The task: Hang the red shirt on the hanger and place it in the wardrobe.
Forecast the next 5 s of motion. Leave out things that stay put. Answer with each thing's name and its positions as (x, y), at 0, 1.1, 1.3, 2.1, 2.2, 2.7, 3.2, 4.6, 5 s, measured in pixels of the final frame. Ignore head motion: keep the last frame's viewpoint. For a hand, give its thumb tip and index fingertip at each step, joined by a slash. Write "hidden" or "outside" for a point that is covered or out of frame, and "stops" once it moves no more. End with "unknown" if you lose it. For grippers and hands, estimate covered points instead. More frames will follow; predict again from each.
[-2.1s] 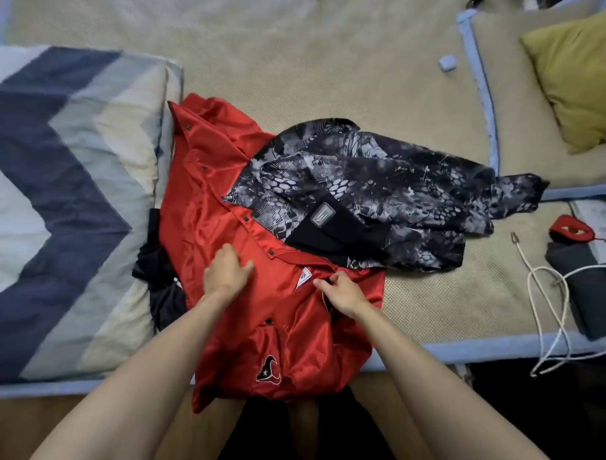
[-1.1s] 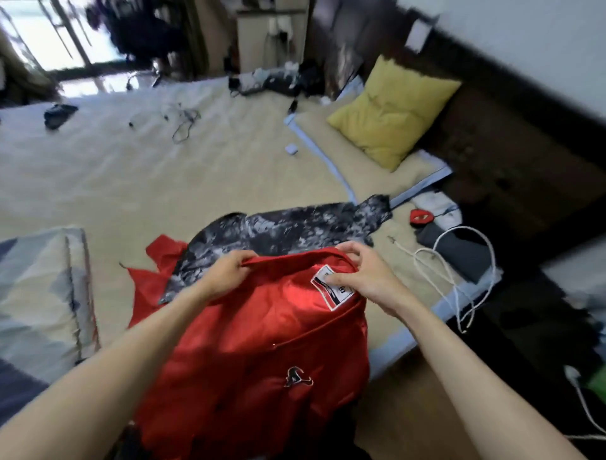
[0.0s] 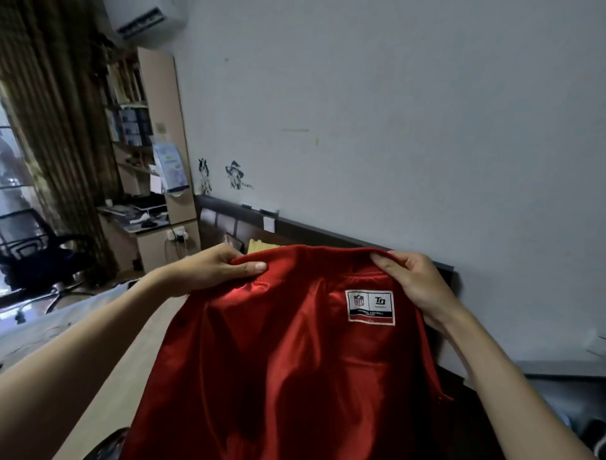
red satin jacket: (289, 356) (570, 287) outside outside outside outside outside outside outside
left hand: (264, 266)/(246, 286) outside/(594, 216) outside outside unknown
right hand: (373, 258)/(366, 268) outside outside unknown

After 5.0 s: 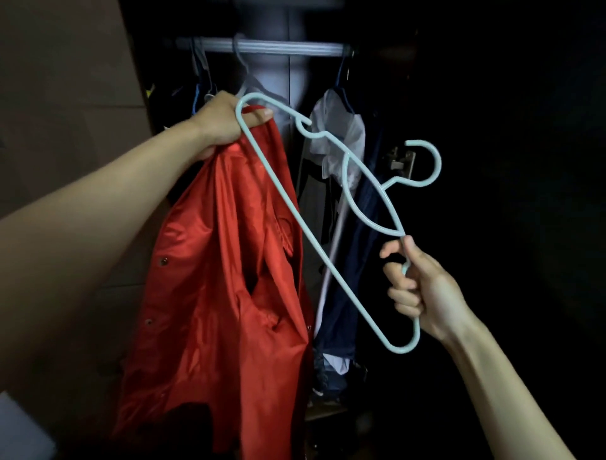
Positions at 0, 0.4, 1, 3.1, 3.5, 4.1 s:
red satin jacket: (227, 289) (248, 309) (323, 357) (242, 351) (297, 368) (352, 362)
thin pale green plastic hanger: (348, 216) (394, 281) (375, 320) hidden (331, 227) (356, 179)
left hand: (272, 113)/(262, 126) (277, 111)/(266, 132) (366, 100)/(352, 134) unknown
right hand: (407, 235)/(385, 255) (471, 298)/(443, 326) (433, 341)/(433, 384) (368, 258)/(370, 239) (355, 186)/(344, 168) (376, 290)/(342, 257)

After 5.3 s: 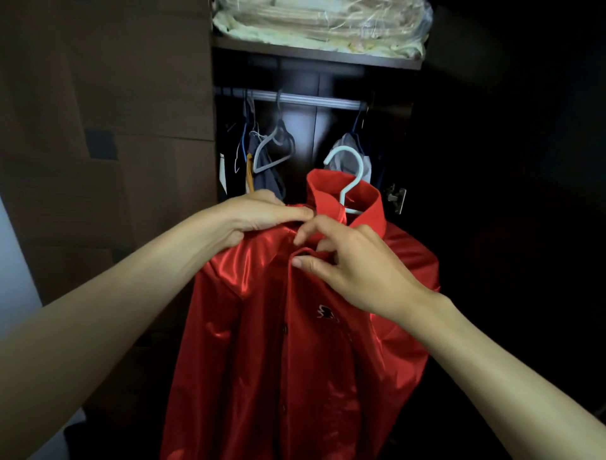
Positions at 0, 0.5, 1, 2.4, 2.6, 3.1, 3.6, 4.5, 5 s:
red satin jacket: (298, 332) (294, 341) (279, 325) (289, 331) (284, 330) (270, 328) (289, 321) (311, 331) (346, 321)
thin pale green plastic hanger: (348, 207) (339, 219) (344, 218) (350, 226) (349, 227) (350, 256) (331, 230) (323, 232) (381, 205)
left hand: (322, 219)/(293, 231) (295, 205)/(293, 223) (289, 201)/(281, 217) (291, 212)/(284, 228) (293, 213)/(289, 224) (293, 215)/(273, 231) (213, 205)/(222, 205) (297, 213)/(299, 212) (329, 187)/(331, 178)
right hand: (293, 259)/(296, 241) (309, 280)/(318, 269) (349, 286)/(343, 276) (338, 274)/(335, 275) (336, 271)/(333, 271) (354, 203)/(369, 199) (365, 173)/(362, 176) (356, 263)/(330, 261) (346, 248)/(358, 227)

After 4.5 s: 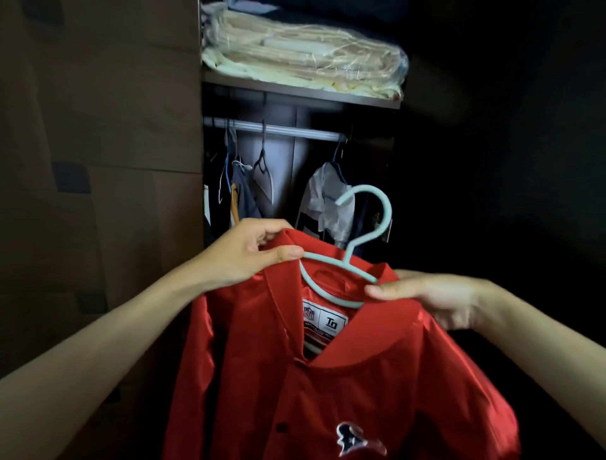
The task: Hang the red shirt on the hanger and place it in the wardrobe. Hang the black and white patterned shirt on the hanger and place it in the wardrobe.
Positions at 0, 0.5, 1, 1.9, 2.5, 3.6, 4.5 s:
red satin jacket: (322, 379) (361, 366) (327, 300) (291, 233) (288, 257) hidden hidden
thin pale green plastic hanger: (336, 275) (398, 247) (335, 208) (305, 143) (304, 143) hidden hidden
left hand: (300, 251)/(301, 250) (332, 224)/(331, 213) (271, 217)/(270, 214) (273, 171)/(264, 172) (217, 200)/(207, 201) unknown
right hand: (380, 310)/(342, 304) (373, 298)/(368, 266) (321, 227)/(316, 235) (293, 171)/(295, 173) (223, 183)/(241, 187) unknown

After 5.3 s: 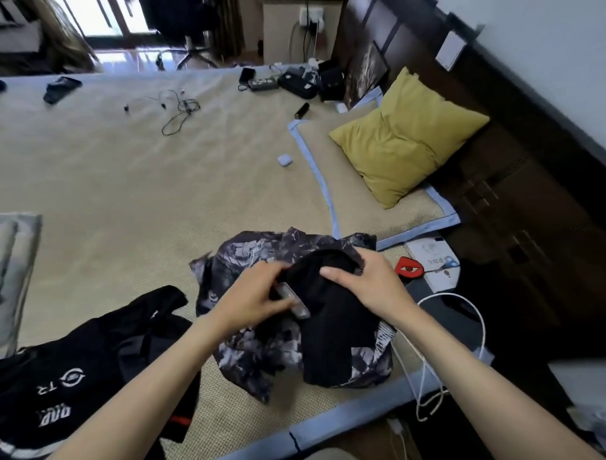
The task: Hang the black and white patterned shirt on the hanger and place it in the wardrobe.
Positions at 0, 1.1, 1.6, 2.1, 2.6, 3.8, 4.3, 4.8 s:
black and white patterned shirt: (298, 308) (357, 291) (425, 299) (414, 272) (544, 377) hidden hidden hidden
left hand: (301, 299)/(296, 271) (480, 263)/(472, 217) outside/(575, 273) unknown
right hand: (320, 270)/(324, 260) (559, 220)/(539, 213) outside outside outside unknown

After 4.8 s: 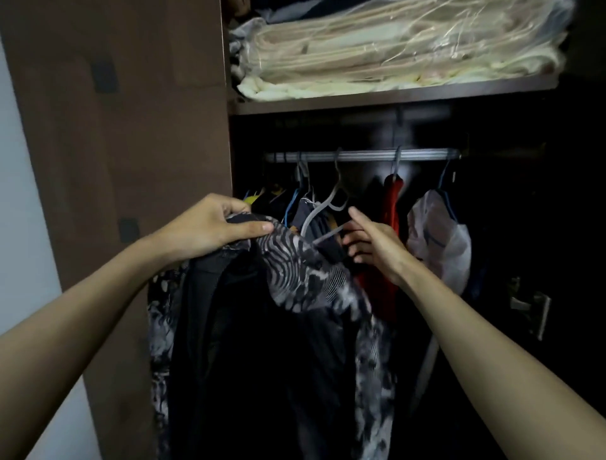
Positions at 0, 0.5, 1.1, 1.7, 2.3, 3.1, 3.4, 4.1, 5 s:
black and white patterned shirt: (270, 346) (250, 317) (238, 361) (212, 434) (182, 434) outside outside outside outside
wide white plastic hanger: (327, 211) (316, 219) (350, 272) (324, 316) (346, 375) (274, 423) (240, 449) outside (342, 405)
left hand: (272, 227)/(252, 240) (285, 230)/(249, 232) (276, 236)/(236, 232) (248, 239)/(234, 266) (215, 217)/(205, 241) (197, 230)/(167, 259) (198, 229)/(171, 255) (208, 338)/(183, 363) (98, 240)/(121, 268)
right hand: (347, 211)/(340, 231) (312, 202)/(311, 200) (344, 264)/(337, 280) (347, 340)/(314, 363) (370, 366)/(372, 411) (308, 394)/outside (272, 415)/outside outside (365, 407)/outside

